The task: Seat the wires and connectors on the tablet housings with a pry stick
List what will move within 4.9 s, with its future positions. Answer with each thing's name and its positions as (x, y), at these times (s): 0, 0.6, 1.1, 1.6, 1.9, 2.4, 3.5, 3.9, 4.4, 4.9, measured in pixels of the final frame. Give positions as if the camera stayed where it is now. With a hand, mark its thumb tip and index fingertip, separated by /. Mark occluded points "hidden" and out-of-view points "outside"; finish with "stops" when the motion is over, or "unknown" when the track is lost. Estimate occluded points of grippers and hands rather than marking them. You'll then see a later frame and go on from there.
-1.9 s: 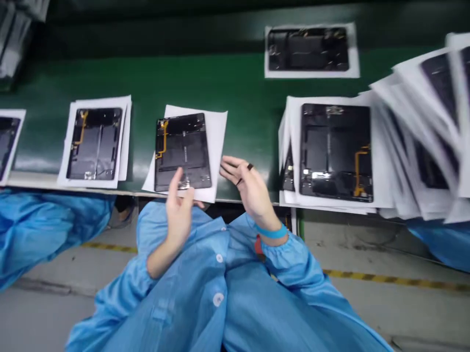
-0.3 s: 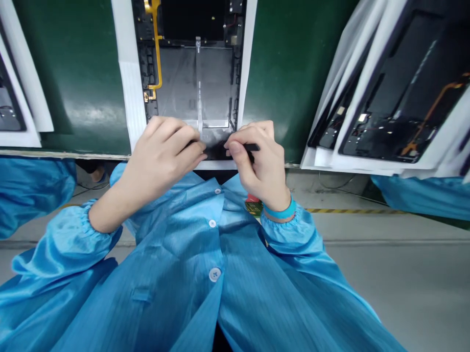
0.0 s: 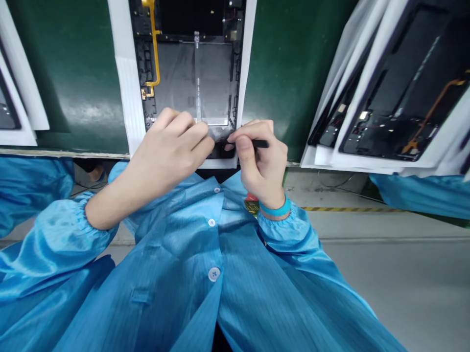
black pry stick: (246, 144) (255, 135) (254, 133) (235, 143) (232, 142) (234, 142) (232, 142) (232, 142) (228, 142) (240, 133)
left hand: (213, 148)/(200, 154) (212, 145)/(204, 147) (198, 162)/(200, 153) (192, 164)/(203, 152) (188, 164)/(204, 151) (195, 155)/(198, 151) (168, 152)/(205, 156) (189, 157)/(194, 153) (188, 161)/(197, 152) (190, 162)/(205, 150)
right hand: (241, 137)/(225, 147) (249, 125)/(232, 143) (251, 124)/(236, 143) (224, 142)/(213, 150) (223, 146)/(212, 148) (224, 140)/(217, 149) (226, 140)/(211, 148) (227, 139)/(213, 149) (217, 141)/(211, 147) (229, 133)/(224, 142)

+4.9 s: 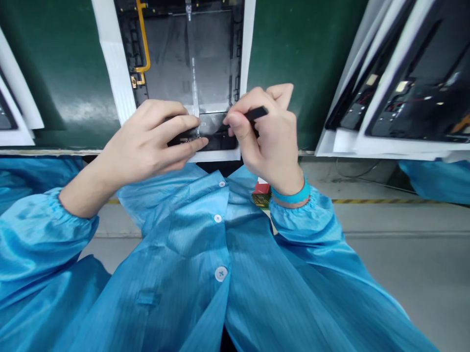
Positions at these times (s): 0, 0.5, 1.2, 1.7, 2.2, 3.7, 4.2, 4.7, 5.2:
black pry stick: (241, 119) (257, 117) (298, 107) (260, 117) (256, 114) (206, 81) (284, 84) outside (250, 117)
black tablet housing on white sheet: (184, 49) (182, 47) (183, 51) (157, 62) outside outside stops
black tablet housing on white sheet: hidden hidden hidden hidden hidden hidden (189, 61) (174, 69) (175, 54)
left hand: (189, 156)/(205, 142) (187, 155)/(205, 144) (68, 56)/(87, 53) (89, 28)/(95, 31) outside unknown
right hand: (227, 120)/(224, 131) (253, 110)/(244, 128) (327, 71)/(285, 111) (275, 73)/(251, 119) (266, 77)/(241, 121) (208, 1)/(212, 74) outside/(302, 77) outside/(266, 40) (238, 105)/(226, 126)

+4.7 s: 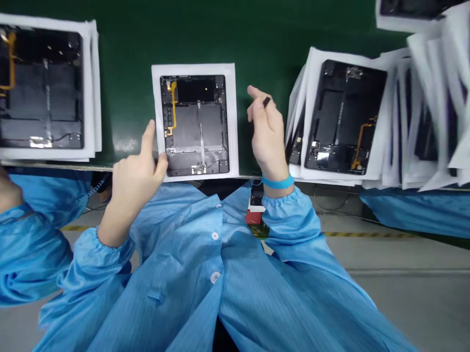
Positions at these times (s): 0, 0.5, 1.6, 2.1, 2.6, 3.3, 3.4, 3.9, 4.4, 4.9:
black pry stick: (262, 106) (241, 153) (229, 160) (231, 160) (228, 160) (224, 155) (224, 154) (235, 152) (231, 155) (229, 156)
black tablet housing on white sheet: (195, 125) (200, 120) (200, 120) (200, 120) (202, 120) (204, 118) (204, 117) (206, 119) (205, 122) (207, 124)
left hand: (162, 155)/(150, 123) (200, 174)/(208, 169) (205, 173)/(205, 168) (205, 168)/(202, 170) (205, 174)/(199, 167) (204, 172)/(197, 164) (204, 172)/(197, 164) (200, 174)/(203, 165) (196, 174)/(210, 165) (198, 174)/(203, 166)
right hand: (255, 93)/(246, 119) (234, 147)/(226, 158) (225, 155)/(218, 166) (227, 157)/(218, 166) (220, 158)/(219, 167) (216, 152)/(213, 158) (217, 152)/(215, 156) (226, 145)/(224, 157) (223, 153)/(220, 161) (219, 154)/(219, 163)

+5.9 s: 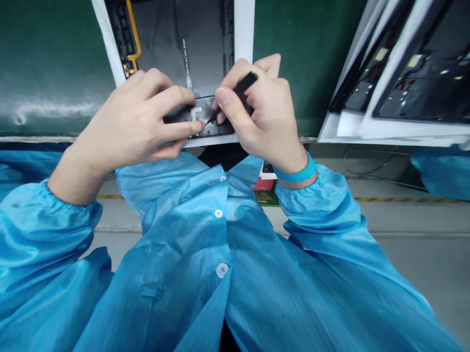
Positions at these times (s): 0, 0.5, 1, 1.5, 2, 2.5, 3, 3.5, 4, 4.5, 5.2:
black pry stick: (231, 98) (229, 100) (229, 101) (227, 106) (228, 104) (224, 109) (228, 102) (235, 95) (242, 93) (233, 101) (231, 106)
right hand: (215, 87)/(216, 112) (212, 91)/(214, 114) (210, 93)/(212, 115) (207, 106)/(213, 122) (210, 97)/(212, 116) (205, 104)/(209, 121) (209, 95)/(212, 116) (225, 81)/(223, 104) (229, 81)/(220, 107) (219, 90)/(215, 112) (209, 109)/(213, 124)

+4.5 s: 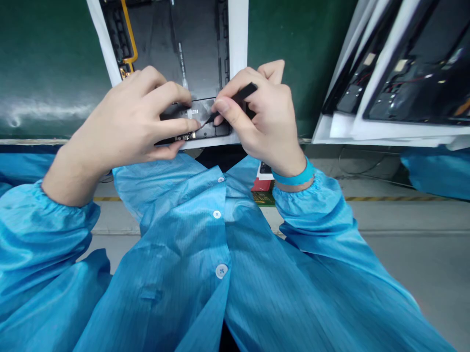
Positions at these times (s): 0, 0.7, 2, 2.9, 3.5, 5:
black pry stick: (229, 104) (228, 108) (249, 97) (237, 101) (238, 101) (235, 95)
left hand: (182, 138)/(193, 124) (184, 142)/(192, 127) (182, 144)/(197, 124) (192, 147)/(191, 124) (185, 147)/(194, 127) (186, 143)/(197, 121)
right hand: (215, 93)/(212, 114) (205, 112)/(210, 126) (234, 90)/(230, 111) (216, 99)/(216, 114) (218, 95)/(216, 116) (224, 80)/(221, 105)

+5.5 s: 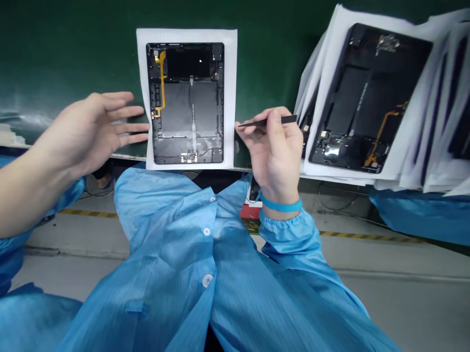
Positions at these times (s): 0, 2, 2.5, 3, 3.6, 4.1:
black pry stick: (268, 121) (205, 136) (211, 105) (225, 114) (239, 122) (227, 132)
black tablet housing on white sheet: (186, 104) (39, 84) stops
black tablet housing on white sheet: hidden outside outside outside (183, 95) (183, 95)
left hand: (123, 95)/(131, 100) outside unknown
right hand: (266, 111)/(250, 123) (187, 138)/(179, 145) (203, 78)/(191, 122) (268, 91)/(249, 103) (228, 114)/(221, 130) (210, 132)/(212, 145)

